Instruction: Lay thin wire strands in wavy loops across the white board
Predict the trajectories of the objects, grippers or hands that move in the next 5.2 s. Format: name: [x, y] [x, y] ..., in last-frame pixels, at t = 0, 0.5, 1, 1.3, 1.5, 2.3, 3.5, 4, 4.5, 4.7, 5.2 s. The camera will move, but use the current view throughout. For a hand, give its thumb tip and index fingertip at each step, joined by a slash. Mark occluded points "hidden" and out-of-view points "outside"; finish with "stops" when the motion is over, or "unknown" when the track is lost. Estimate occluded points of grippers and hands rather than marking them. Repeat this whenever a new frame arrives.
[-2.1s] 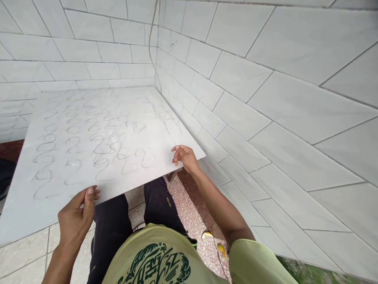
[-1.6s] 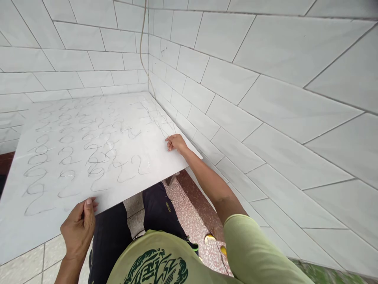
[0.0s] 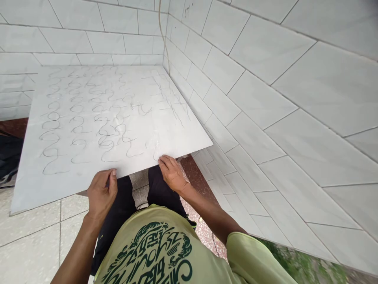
thin dark wire strand: [157, 158] [155, 166] [143, 172] [142, 169] [142, 169] [145, 170] [130, 174] [128, 174] [126, 177] stops
left hand: [115, 175]/[116, 170] [149, 170]/[151, 170] [143, 165]/[143, 170] [140, 165]/[142, 170] [139, 167]/[142, 171] [140, 170]/[146, 175] [119, 173]/[118, 180] [116, 169]/[113, 178] [118, 172]/[118, 179] [120, 173]/[121, 179] [118, 172]/[120, 177]
right hand: [163, 168]/[157, 162] [161, 169]/[158, 167] [152, 174]/[144, 167] [150, 167]/[144, 167] [149, 166]/[144, 166] [149, 163]/[144, 161] [147, 176]/[147, 180] [148, 178]/[142, 179] [137, 180]/[147, 180] [133, 178]/[144, 181] [135, 182]/[136, 178]

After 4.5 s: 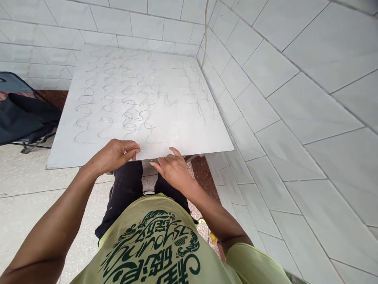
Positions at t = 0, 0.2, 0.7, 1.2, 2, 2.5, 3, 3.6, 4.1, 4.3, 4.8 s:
thin dark wire strand: [145, 158] [145, 156] [145, 158] [147, 153] [154, 159] [168, 160] [201, 146] [221, 124] [222, 121] [218, 120] hidden
left hand: [138, 151]/[136, 158] [140, 153]/[139, 159] [138, 151]/[139, 157] [135, 145]/[134, 153] [137, 142]/[136, 150] [126, 132]/[137, 140] [131, 146]/[135, 151] [131, 149]/[131, 151] [135, 150]/[133, 151] [135, 153]/[134, 153] [138, 175]/[141, 175]
right hand: [153, 164]/[161, 167] [149, 161]/[158, 167] [149, 166]/[151, 162] [157, 164]/[154, 162] [159, 170]/[155, 166] [173, 162]/[168, 164] [203, 146]/[199, 149] [225, 125]/[220, 126] [224, 125]/[223, 126] [219, 124]/[217, 125] [168, 104]/[169, 98]

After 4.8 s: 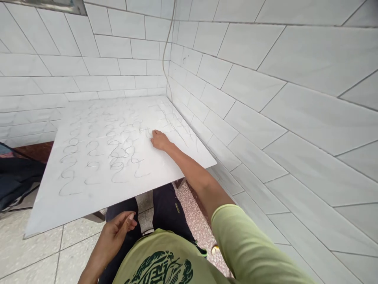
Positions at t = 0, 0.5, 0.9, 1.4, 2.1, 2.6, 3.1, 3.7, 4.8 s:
thin dark wire strand: [148, 136] [146, 151] [152, 150] [158, 163] [158, 160] [157, 159] [160, 164] [138, 174] [138, 175]
left hand: [133, 217]/[136, 216] [133, 225]/[137, 223] [132, 234]/[138, 232] [137, 230]/[140, 235] [139, 225]/[141, 230] [140, 223]/[142, 226] [128, 208]/[128, 197] [136, 177]/[139, 179] [128, 178]/[130, 177]
right hand: [151, 139]/[152, 134] [151, 153]/[147, 155] [155, 150]/[153, 150] [159, 158]/[160, 161] [159, 158]/[160, 159] [159, 157]/[158, 159] [162, 162]/[160, 164] [144, 172]/[142, 173] [148, 187]/[143, 171]

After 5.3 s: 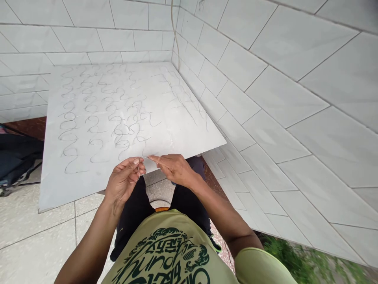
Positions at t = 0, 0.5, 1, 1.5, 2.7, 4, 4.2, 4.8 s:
thin dark wire strand: [145, 159] [146, 161] [145, 165] [139, 170] [139, 172] [139, 169] stops
left hand: [140, 161]/[142, 160] [139, 159]/[140, 158] [142, 162]/[143, 161] [137, 171]/[143, 161] [138, 172]/[138, 176] [139, 171]/[138, 173] [138, 168]/[138, 172] [134, 171]/[141, 169]
right hand: [160, 164]/[146, 159] [164, 163]/[159, 164] [147, 175]/[148, 171] [158, 169]/[150, 164] [168, 152]/[164, 156] [145, 178]/[139, 172] [149, 178]/[140, 169] [154, 177]/[144, 167]

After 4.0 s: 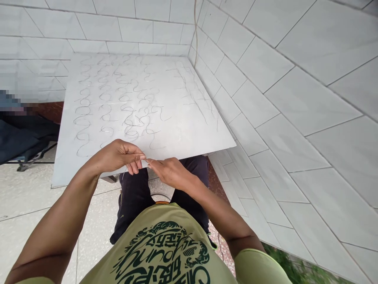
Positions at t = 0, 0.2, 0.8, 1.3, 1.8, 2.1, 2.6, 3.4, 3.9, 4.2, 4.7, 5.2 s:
thin dark wire strand: [145, 159] [144, 158] [146, 158] [149, 154] [145, 154] [148, 153] [148, 150] [153, 154] [159, 161] [161, 161] [174, 151] [167, 162]
left hand: [146, 160]/[144, 163] [145, 157]/[144, 161] [140, 160]/[147, 159] [140, 154]/[145, 154] [142, 152]/[145, 156] [143, 146]/[144, 149] [141, 143]/[142, 147] [141, 135]/[142, 138] [137, 138]/[139, 139] [141, 135]/[142, 132] [133, 128]/[138, 128] [149, 127]/[151, 130]
right hand: [151, 169]/[144, 162] [154, 169]/[146, 160] [158, 170]/[149, 158] [156, 171]/[155, 156] [153, 170]/[147, 155] [156, 168]/[153, 157] [156, 169]/[154, 156] [162, 164]/[159, 165] [163, 167]/[161, 167] [164, 165]/[164, 166] [177, 156]/[173, 156] [169, 165]/[166, 166]

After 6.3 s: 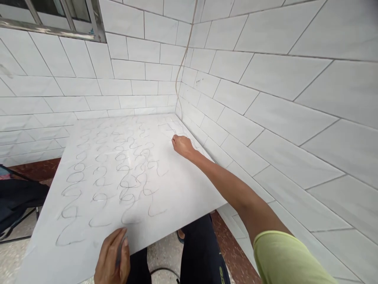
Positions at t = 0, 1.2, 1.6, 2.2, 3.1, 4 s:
thin dark wire strand: [173, 137] [160, 122] hidden hidden hidden hidden
thin dark wire strand: hidden hidden hidden [144, 144] [149, 143] [148, 153]
right hand: [175, 141]/[174, 143] [163, 128]/[161, 125] [141, 126]/[140, 123] [144, 144]/[144, 139] [152, 144]/[151, 145] [149, 149]/[151, 152]

